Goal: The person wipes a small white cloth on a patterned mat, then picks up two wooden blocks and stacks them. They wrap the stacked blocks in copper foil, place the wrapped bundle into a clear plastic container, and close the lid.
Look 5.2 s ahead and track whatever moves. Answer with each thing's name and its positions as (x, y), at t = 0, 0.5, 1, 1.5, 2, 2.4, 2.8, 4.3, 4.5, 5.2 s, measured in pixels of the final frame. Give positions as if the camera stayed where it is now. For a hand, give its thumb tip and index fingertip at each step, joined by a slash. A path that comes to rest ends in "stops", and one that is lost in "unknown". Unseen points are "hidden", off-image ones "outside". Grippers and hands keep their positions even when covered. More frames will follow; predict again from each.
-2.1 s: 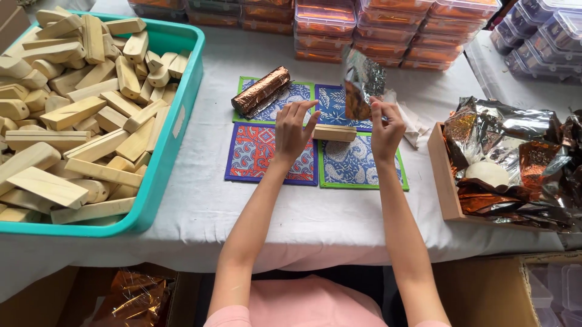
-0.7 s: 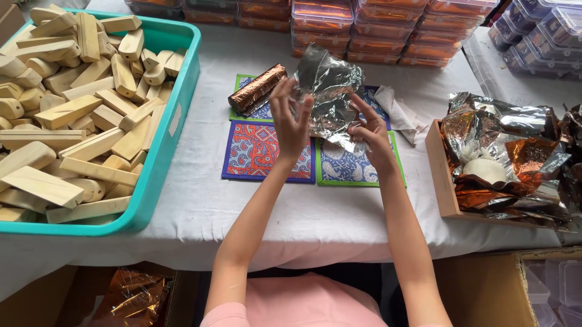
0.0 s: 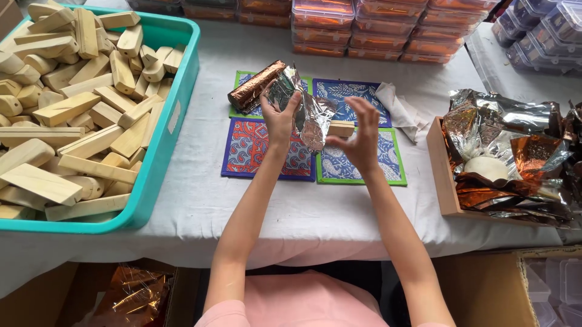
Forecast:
crumpled copper and silver foil sheet: (303, 107) (362, 88) (350, 88) (360, 91) (342, 103) (340, 112) (352, 124) (447, 149) (542, 193) (527, 203)
left hand: (298, 94)/(279, 82) (297, 94)/(284, 77) (330, 113)/(315, 82) (328, 108)/(309, 75) (333, 117)/(323, 99) (318, 107)/(323, 100) (349, 141)/(349, 111) (416, 147)/(416, 111) (456, 180)/(457, 167) (477, 187)/(490, 172)
right hand: (325, 136)/(351, 98) (370, 108)/(371, 103) (367, 108)/(389, 93) (370, 108)/(370, 100) (363, 116)/(365, 106) (363, 122)/(365, 117) (367, 122)/(361, 121) (459, 155)/(482, 137) (558, 203)/(580, 205) (485, 214)/(482, 212)

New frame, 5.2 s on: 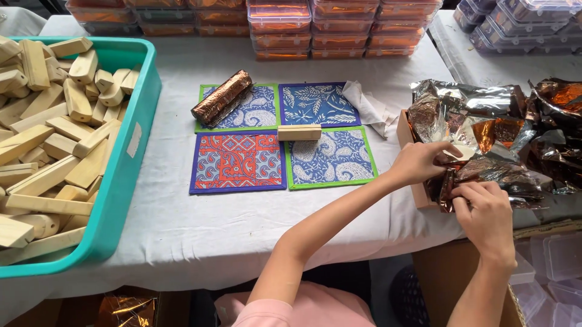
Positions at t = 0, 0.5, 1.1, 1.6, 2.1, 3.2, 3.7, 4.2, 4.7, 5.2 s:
crumpled copper and silver foil sheet: (491, 180) (493, 175) (470, 173) stops
copper and silver foil wrapping sheet: (438, 116) (438, 116) (438, 116) (453, 106) (490, 15) (299, 83) (297, 88) (298, 107) (291, 94) (268, 89)
left hand: (448, 170)/(458, 154) (459, 191)/(460, 181) (449, 212)/(457, 189) (445, 218)/(457, 187) (437, 220)/(456, 179) (300, 110)/(302, 100) (294, 108)/(288, 97) (297, 112)/(278, 92) (302, 121)/(304, 97) (284, 116)/(290, 91)
right hand: (457, 195)/(454, 194) (437, 202)/(446, 199) (436, 115)/(452, 95) (486, 90)/(490, 88) (578, 47)/(564, 36) (358, 102)/(335, 84) (323, 116)/(331, 113) (323, 111)/(331, 90) (342, 99)/(343, 87) (310, 140)/(307, 119)

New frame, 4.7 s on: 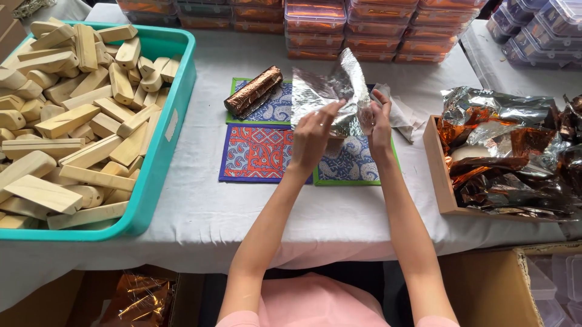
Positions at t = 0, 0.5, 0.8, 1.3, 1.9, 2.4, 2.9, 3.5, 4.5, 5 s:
stacked wooden blocks: (334, 142) (336, 129) (388, 93) (385, 87) (334, 122) (333, 131) (324, 131) (324, 138) (320, 144) (325, 141)
copper and silver foil wrapping sheet: (331, 95) (309, 90) (311, 101) (316, 99) (316, 110) (316, 110) (310, 112) (318, 115) stops
left hand: (333, 123)/(339, 100) (315, 117)/(324, 93) (325, 141)/(333, 125) (335, 151)/(340, 139) (327, 150)/(317, 126) (324, 142)/(330, 121) (320, 145)/(317, 123) (320, 151)/(319, 130) (317, 161)/(315, 138) (326, 177)/(327, 163)
right hand: (373, 104)/(374, 92) (337, 143)/(336, 121) (373, 108)/(387, 92) (375, 103)/(385, 88) (336, 139)/(335, 119) (336, 142)/(336, 125) (341, 130)/(348, 104) (347, 148)/(349, 113) (329, 154)/(326, 129) (330, 159)/(329, 137)

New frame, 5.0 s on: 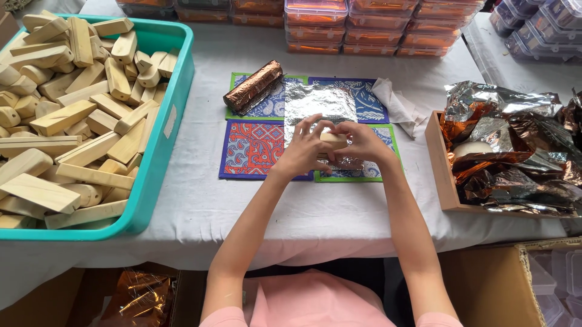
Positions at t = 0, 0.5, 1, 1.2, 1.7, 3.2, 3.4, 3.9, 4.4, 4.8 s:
copper and silver foil sheet: hidden hidden (497, 101) (497, 101) (497, 101) (497, 101) (505, 101) (529, 106) (518, 176) (502, 184)
left hand: (329, 175)/(329, 161) (330, 176)/(328, 162) (329, 154)/(326, 150) (331, 147)/(325, 141) (321, 150)/(319, 134) (327, 148)/(328, 131) stops
right hand: (333, 157)/(331, 134) (333, 158)/(331, 136) (336, 143)/(328, 133) (334, 157)/(328, 134) (334, 147)/(328, 131) (403, 106)/(427, 81) (442, 108)/(454, 85) (578, 116)/outside (535, 180)/(526, 167) (494, 175)/(500, 150)

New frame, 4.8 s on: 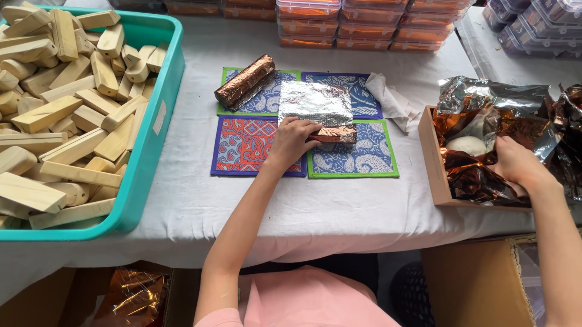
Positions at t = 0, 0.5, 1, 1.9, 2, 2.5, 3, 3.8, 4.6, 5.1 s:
copper and silver foil sheet: (496, 177) (489, 167) (489, 180) stops
copper and silver foil sheet: hidden hidden (495, 124) (483, 115) (480, 128) (485, 134) (491, 143) stops
left hand: (320, 144)/(321, 126) (320, 144)/(321, 126) (320, 145)/(320, 126) (320, 144)/(320, 126) (320, 143)/(320, 125) (320, 144)/(321, 125) (322, 140)/(320, 123) (296, 117)/(287, 112) (313, 135)/(314, 112) (318, 136)/(313, 124)
right hand: (488, 168)/(494, 143) (479, 154)/(500, 116) (463, 152)/(479, 133) (489, 129)/(513, 125) (502, 139)/(516, 129) (504, 139)/(506, 140) (327, 149)/(328, 123) (325, 127)/(324, 114) (326, 136)/(332, 108) (330, 137)/(333, 124)

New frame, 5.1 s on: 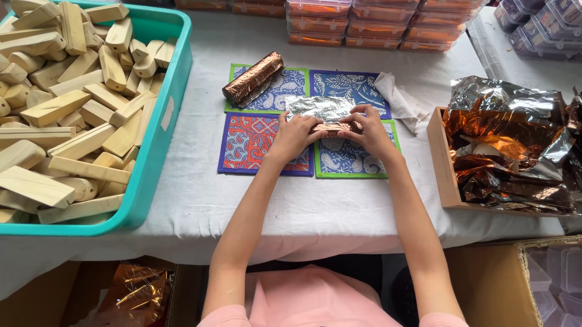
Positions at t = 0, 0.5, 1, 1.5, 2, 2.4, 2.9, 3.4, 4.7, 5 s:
copper and silver foil wrapping sheet: (325, 118) (324, 121) (327, 123) (326, 125) (330, 124) (334, 126) (342, 98) (351, 112) (334, 129) (335, 129)
left hand: (325, 134)/(320, 122) (320, 139)/(316, 119) (324, 136)/(313, 125) (302, 139)/(307, 120) (316, 120)/(313, 111) (321, 141)/(322, 115) (332, 122)/(320, 117) (337, 124)/(345, 129) (325, 131)/(323, 127) (323, 130)/(320, 126)
right hand: (338, 135)/(341, 121) (339, 132)/(343, 122) (337, 141)/(338, 122) (338, 141)/(342, 122) (338, 139)/(343, 123) (340, 137)/(345, 122) (367, 108)/(377, 87) (361, 115)/(346, 109) (337, 133)/(341, 120) (343, 133)/(342, 124)

